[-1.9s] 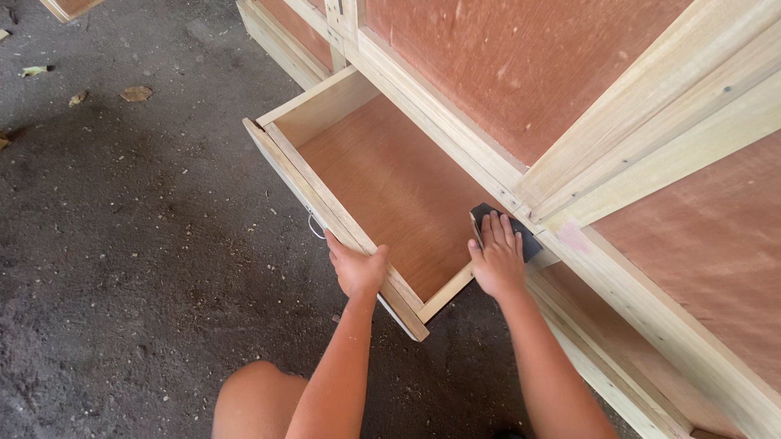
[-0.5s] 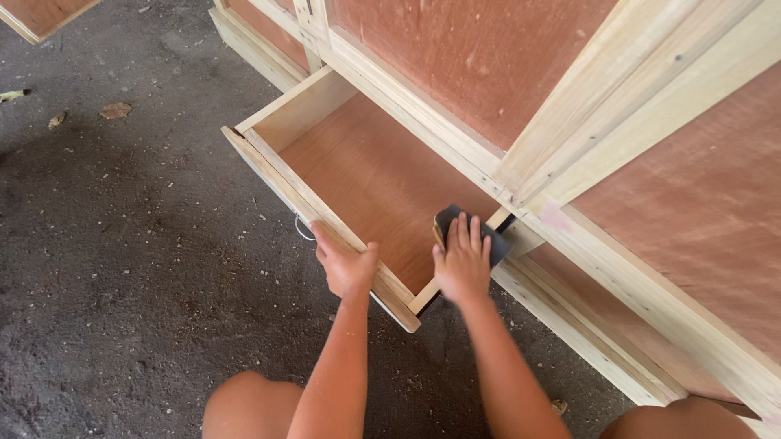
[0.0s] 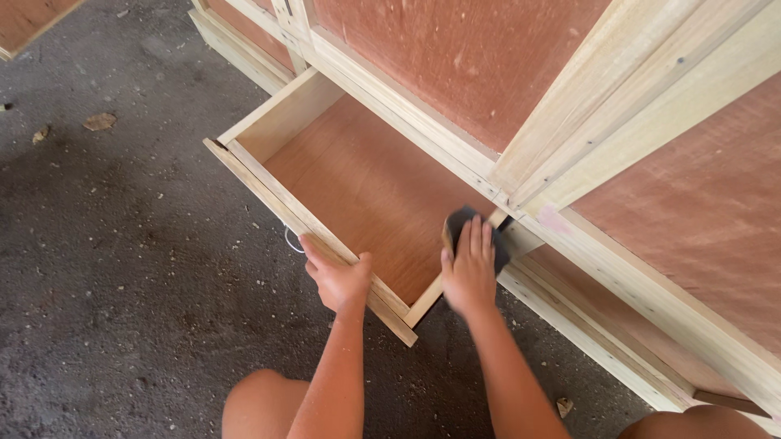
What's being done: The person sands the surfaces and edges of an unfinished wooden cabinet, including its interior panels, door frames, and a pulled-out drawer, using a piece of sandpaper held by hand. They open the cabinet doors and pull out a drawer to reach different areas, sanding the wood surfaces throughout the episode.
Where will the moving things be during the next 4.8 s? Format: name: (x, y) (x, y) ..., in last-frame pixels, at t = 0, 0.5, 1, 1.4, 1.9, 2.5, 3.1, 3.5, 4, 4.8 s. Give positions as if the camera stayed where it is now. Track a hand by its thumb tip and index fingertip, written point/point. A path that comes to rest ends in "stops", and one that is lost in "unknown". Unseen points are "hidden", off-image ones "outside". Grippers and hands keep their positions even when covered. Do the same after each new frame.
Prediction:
dark gray folded sandpaper: (473, 238) (480, 231) (487, 225) (482, 231) (476, 234) (454, 231) (385, 280) (341, 238) (328, 225) (394, 277)
left hand: (365, 259)/(297, 236) (365, 259)/(297, 236) (366, 258)/(298, 235) (366, 255)/(298, 233) (364, 255)/(297, 233) (338, 238)/(297, 235) (277, 271)/(284, 261) (323, 282)/(326, 271) (324, 283)/(324, 273) (334, 297)/(320, 253)
right hand: (445, 244)/(471, 220) (456, 242)/(477, 219) (459, 235)/(482, 213) (459, 233)/(479, 210) (443, 246)/(465, 219) (419, 245)/(435, 219) (368, 314)/(362, 267) (325, 270)/(319, 229) (310, 254)/(306, 213) (380, 308)/(378, 280)

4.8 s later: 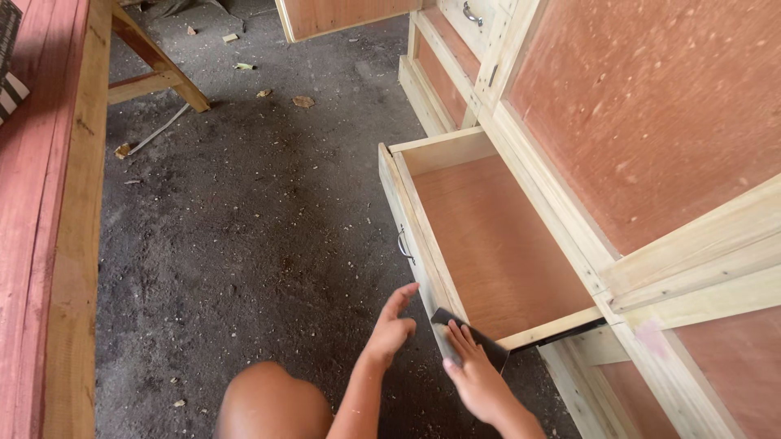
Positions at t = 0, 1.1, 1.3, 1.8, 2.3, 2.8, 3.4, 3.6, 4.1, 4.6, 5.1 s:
dark gray folded sandpaper: (470, 339) (400, 262) (395, 232) (410, 243) (426, 331) (423, 330) (414, 303) (407, 273) (417, 307) (397, 225) (414, 271)
left hand: (411, 326)/(418, 284) (437, 286)/(420, 254) (433, 245)/(415, 215) (437, 258)/(432, 239) (450, 371)/(451, 341) (450, 362)/(445, 332) (445, 319)/(436, 291) (431, 288)/(427, 267) (448, 331)/(440, 298) (423, 231)/(416, 210) (438, 283)/(434, 257)
right hand: (446, 358)/(453, 333) (475, 312)/(479, 324) (473, 312)/(476, 324) (472, 311)/(474, 322) (476, 306)/(476, 313) (464, 304)/(470, 307) (449, 306)/(458, 275) (450, 309)/(463, 275) (452, 309)/(468, 276) (462, 313)/(477, 280) (466, 309)/(485, 284)

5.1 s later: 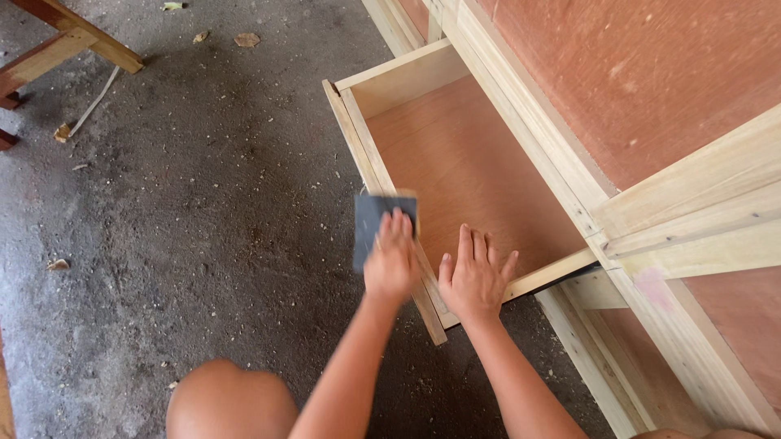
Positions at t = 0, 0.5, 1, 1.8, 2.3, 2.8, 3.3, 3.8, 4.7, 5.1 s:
dark gray folded sandpaper: (383, 224) (395, 283) (348, 175) (379, 218) (392, 222) (397, 229) (404, 244) (394, 231) (398, 238) (403, 251)
left hand: (411, 235)/(405, 206) (429, 306)/(419, 272) (386, 181)/(372, 153) (411, 233)/(403, 201) (429, 242)/(418, 220) (422, 241)/(384, 224) (413, 254)/(402, 239) (397, 240)/(399, 228) (397, 238)/(406, 233) (403, 254)/(404, 236)
right hand: (448, 258)/(468, 227) (450, 255)/(460, 227) (456, 260)/(459, 236) (463, 264)/(463, 232) (463, 260)/(467, 230) (446, 247)/(449, 227) (449, 246)/(452, 231) (453, 246)/(457, 232) (449, 247)/(453, 234) (447, 251)/(450, 237)

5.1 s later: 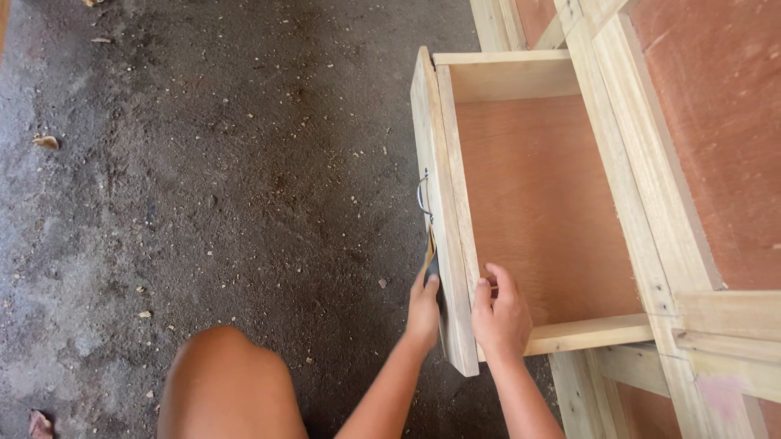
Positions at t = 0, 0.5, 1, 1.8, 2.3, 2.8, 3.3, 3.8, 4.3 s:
dark gray folded sandpaper: (432, 263) (425, 250) (426, 239) (440, 277) (444, 298) (443, 298) (435, 275) (435, 258) (429, 219)
left hand: (433, 267)/(436, 247) (429, 252)/(438, 247) (429, 249)/(443, 248) (445, 299)/(441, 271) (448, 314)/(441, 283) (447, 315)/(439, 283) (441, 297)/(433, 270) (446, 288)/(435, 263) (453, 243)/(440, 218)
right hand: (484, 282)/(489, 268) (482, 285)/(487, 272) (483, 285)/(488, 271) (488, 278)/(490, 260) (495, 279)/(494, 261) (500, 283)/(501, 266) stops

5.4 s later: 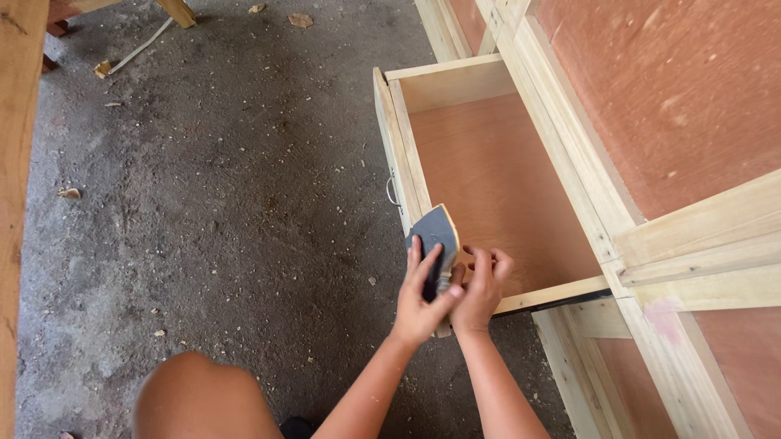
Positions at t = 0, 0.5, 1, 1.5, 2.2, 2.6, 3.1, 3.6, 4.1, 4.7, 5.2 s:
dark gray folded sandpaper: (433, 244) (394, 228) (400, 254) (406, 268) (421, 305) (417, 276) (420, 303) (421, 307) (417, 285) (409, 261) (418, 302)
left hand: (458, 281)/(436, 243) (403, 221)/(430, 233) (408, 243)/(438, 248) (411, 251)/(441, 254) (427, 295)/(445, 288) (426, 278)/(436, 269) (431, 294)/(445, 281) (425, 299)/(434, 284) (420, 289)/(430, 278) (414, 274)/(430, 274) (419, 295)/(420, 279)
right hand: (464, 266)/(468, 249) (464, 270)/(464, 252) (462, 270)/(461, 254) (467, 268)/(464, 255) (465, 271)/(462, 258) (471, 271)/(466, 256) (470, 270)/(460, 269) (466, 272)/(456, 276) stops

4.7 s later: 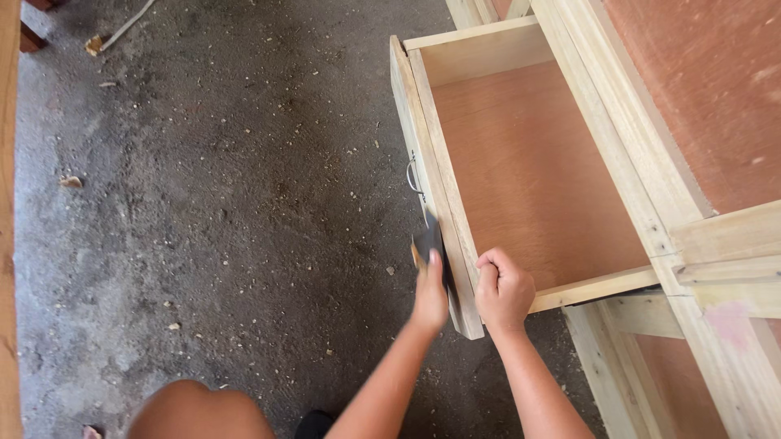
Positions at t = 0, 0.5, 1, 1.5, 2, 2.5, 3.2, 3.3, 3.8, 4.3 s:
dark gray folded sandpaper: (428, 246) (439, 290) (440, 272) (430, 242) (421, 229) (427, 260) (437, 283) (427, 258) (423, 236) (424, 229)
left hand: (435, 261)/(450, 260) (441, 284)/(440, 265) (442, 272)/(438, 250) (438, 251)/(447, 243) (431, 239)/(461, 244) (437, 269)/(470, 272) (444, 284)/(471, 277) (436, 265)/(466, 270) (430, 241)/(456, 244) (434, 253)/(461, 255)

